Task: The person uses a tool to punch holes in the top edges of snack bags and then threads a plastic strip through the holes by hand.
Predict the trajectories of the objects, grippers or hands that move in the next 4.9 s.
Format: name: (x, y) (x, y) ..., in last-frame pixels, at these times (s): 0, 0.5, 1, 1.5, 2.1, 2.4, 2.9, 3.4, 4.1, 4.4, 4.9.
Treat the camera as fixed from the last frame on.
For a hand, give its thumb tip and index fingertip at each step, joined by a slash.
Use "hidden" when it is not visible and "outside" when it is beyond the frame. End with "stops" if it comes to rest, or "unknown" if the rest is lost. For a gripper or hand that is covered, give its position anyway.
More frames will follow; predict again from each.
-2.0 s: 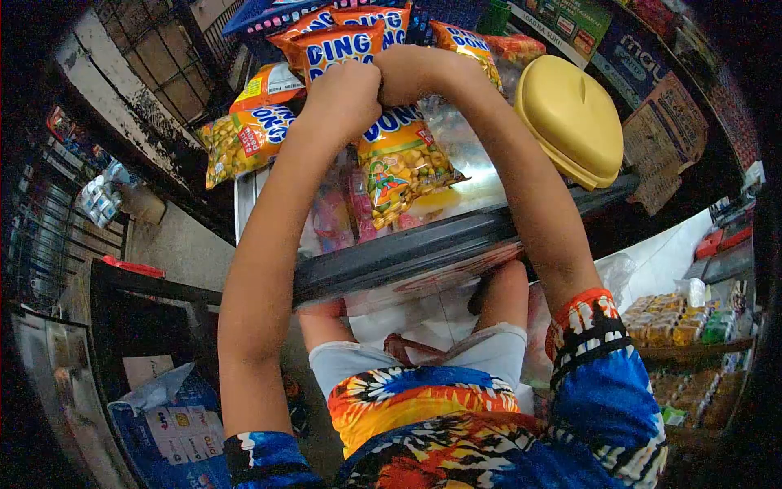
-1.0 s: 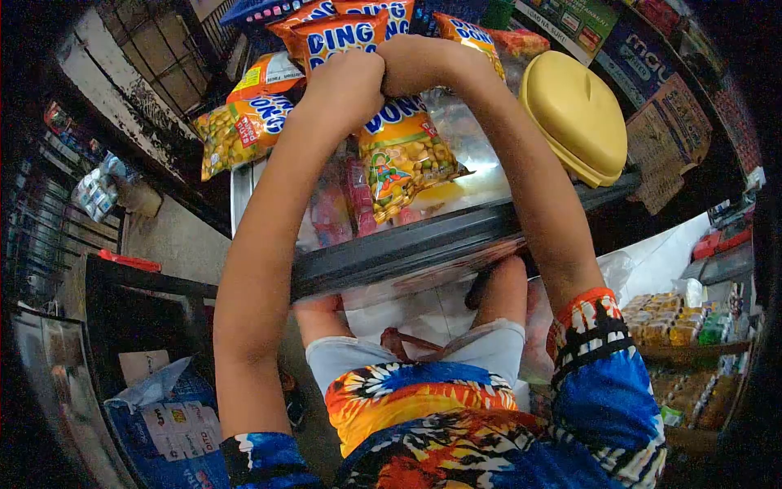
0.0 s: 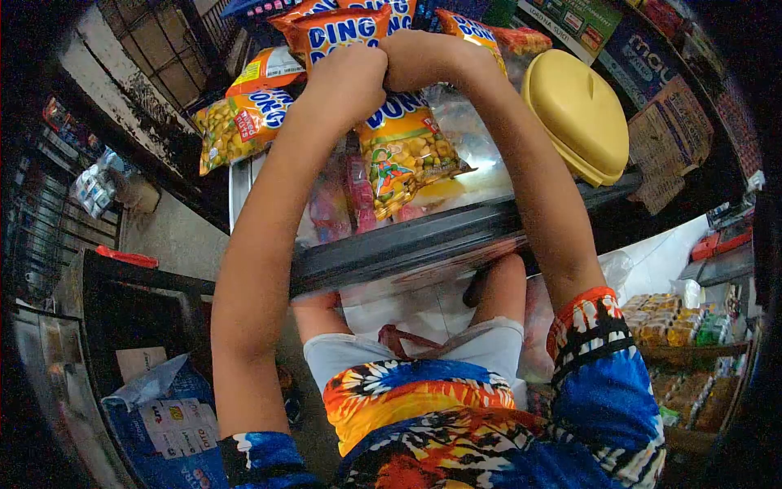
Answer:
orange Ding Dong snack bag: (406, 150) (406, 150) (405, 150) (402, 152) (398, 155) (393, 158) (394, 157) (393, 157) (401, 147) (397, 121) (404, 105)
metal punching tool with keys: hidden hidden hidden hidden hidden hidden hidden hidden (394, 57) (399, 31) (459, 17)
left hand: (367, 88)/(366, 77) (365, 85)/(362, 75) (366, 85)/(363, 75) (363, 85)/(362, 76) (364, 85)/(366, 75) (365, 87)/(364, 77) (367, 88)/(368, 78) (362, 87)/(363, 77) (363, 76)/(359, 69) (371, 61)/(357, 65) (375, 39)/(371, 45)
right hand: (384, 83)/(387, 76) (383, 84)/(388, 77) (379, 84)/(385, 74) (378, 87)/(387, 77) (386, 85)/(387, 78) (376, 89)/(391, 80) (386, 89)/(387, 80) (384, 89)/(385, 78) (395, 73)/(387, 69) (404, 48)/(395, 43) outside

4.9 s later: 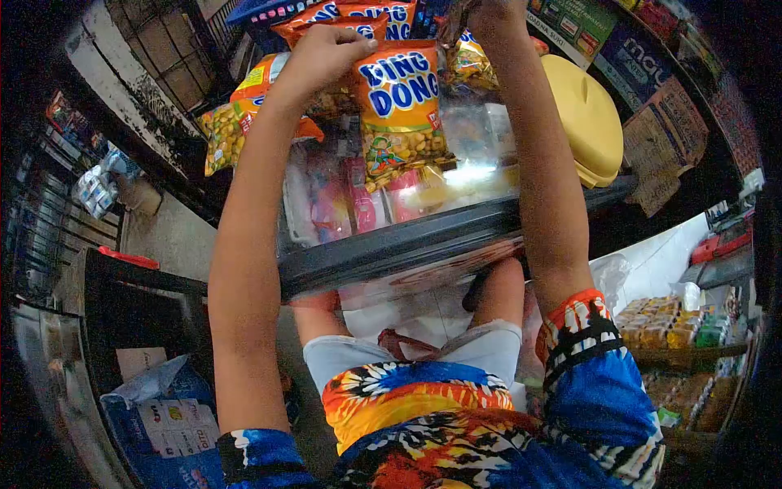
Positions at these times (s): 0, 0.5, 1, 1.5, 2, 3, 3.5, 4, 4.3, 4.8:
orange Ding Dong snack bag: (401, 110) (395, 107) (428, 68) (441, 67) (436, 93) stops
orange Ding Dong snack bag: (238, 130) (238, 130) (260, 134) (256, 134) (244, 113) (348, 59) (332, 65) (327, 70) stops
metal punching tool with keys: (455, 24) (414, 17) hidden hidden hidden outside (386, 15) (372, 27) stops
left hand: (375, 46)/(371, 52) (379, 38)/(367, 35) (266, 107)/(234, 102) (255, 107)/(249, 111) (223, 68)/(238, 63) (306, 15)/(316, 23) (342, 24)/(339, 13) (335, 25)/(331, 19) stops
right hand: outside (396, 40)/(396, 36) (458, 20)/(455, 14) (461, 25)/(469, 24) (445, 8)/(446, 2) (360, 39)/(387, 25) (348, 34)/(354, 26) (337, 33)/(348, 25) stops

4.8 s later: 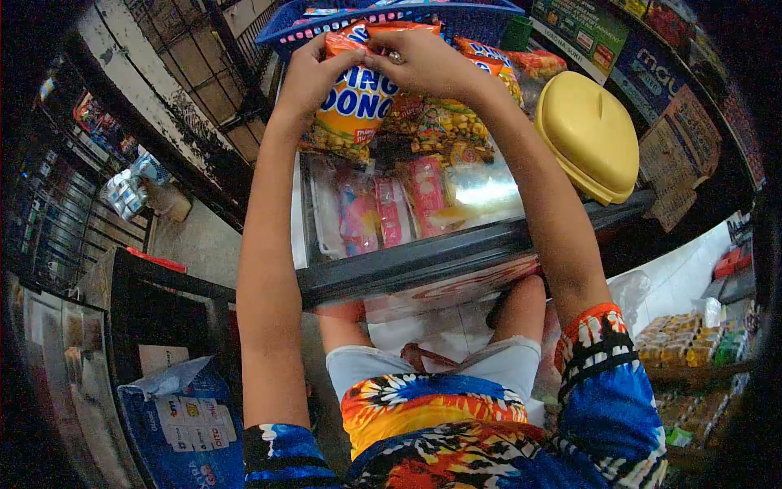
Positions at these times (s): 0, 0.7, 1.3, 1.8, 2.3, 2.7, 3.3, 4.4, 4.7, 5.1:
orange Ding Dong snack bag: (353, 100) (353, 100) (351, 100) (351, 102) (351, 104) (351, 107) (351, 111) (352, 112) stops
right hand: (362, 60)/(372, 52) (362, 61)/(370, 53) (366, 61)/(375, 53) (364, 64)/(375, 56) (366, 64)/(374, 63) (367, 68)/(376, 62) (371, 70)/(382, 69) (372, 72)/(381, 73) stops

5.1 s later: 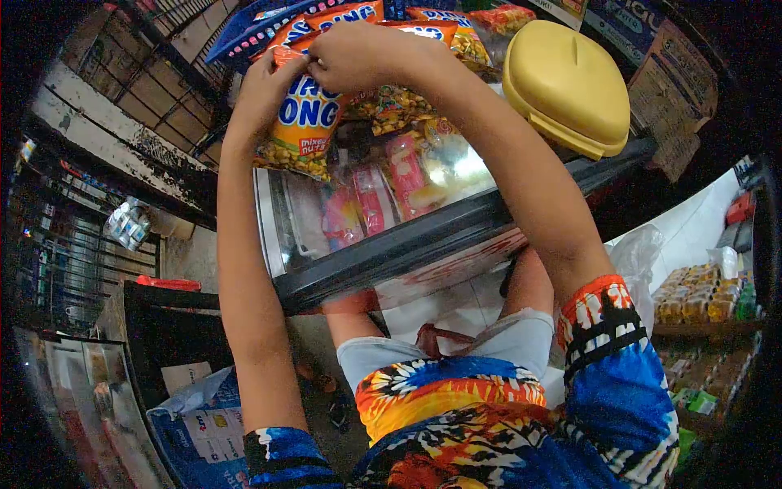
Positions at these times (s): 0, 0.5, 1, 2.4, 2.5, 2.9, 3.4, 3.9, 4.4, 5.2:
orange Ding Dong snack bag: (302, 115) (303, 116) (301, 120) (305, 125) (305, 125) (305, 125) (304, 131) (305, 134) stops
right hand: (312, 69)/(327, 65) (313, 73)/(327, 72) (315, 76)/(328, 70) (328, 86)/(327, 73) (328, 86)/(328, 73) (325, 87)/(326, 74) (331, 93)/(329, 81) (333, 94)/(327, 83) (344, 87)/(345, 80) (335, 93)/(334, 78)

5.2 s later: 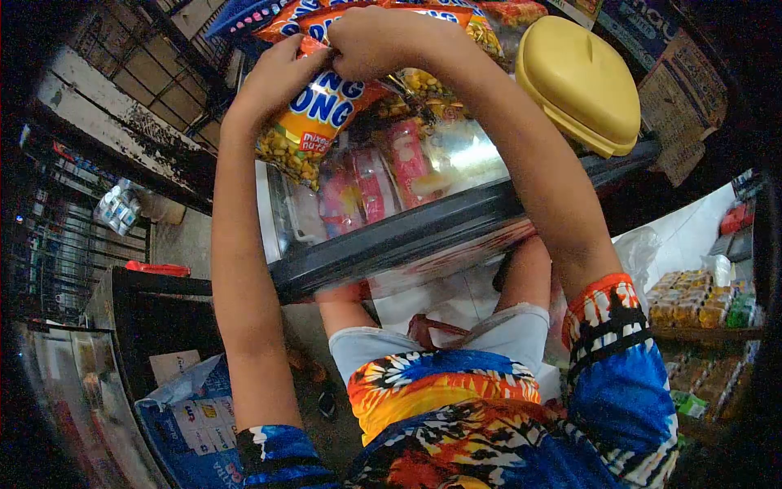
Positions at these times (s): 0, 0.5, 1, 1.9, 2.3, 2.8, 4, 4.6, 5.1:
orange Ding Dong snack bag: (310, 115) (311, 114) (311, 115) (278, 69) (251, 72) (265, 67) (329, 62) (334, 58) (282, 128)
metal punching tool with keys: hidden hidden hidden hidden (297, 41) (330, 25) (391, 3) (391, 2) (311, 45)
left hand: (326, 49)/(311, 48) (325, 50)/(307, 50) (328, 49)/(309, 47) (251, 15)/(247, 14) (207, 32)/(202, 39) (228, 22)/(225, 24) (341, 13)/(334, 15) (350, 11)/(340, 11) outside
right hand: (343, 71)/(342, 56) (347, 63)/(352, 57) (346, 64)/(352, 58) (286, 54)/(286, 9) (268, 66)/(285, 8) outside outside outside outside

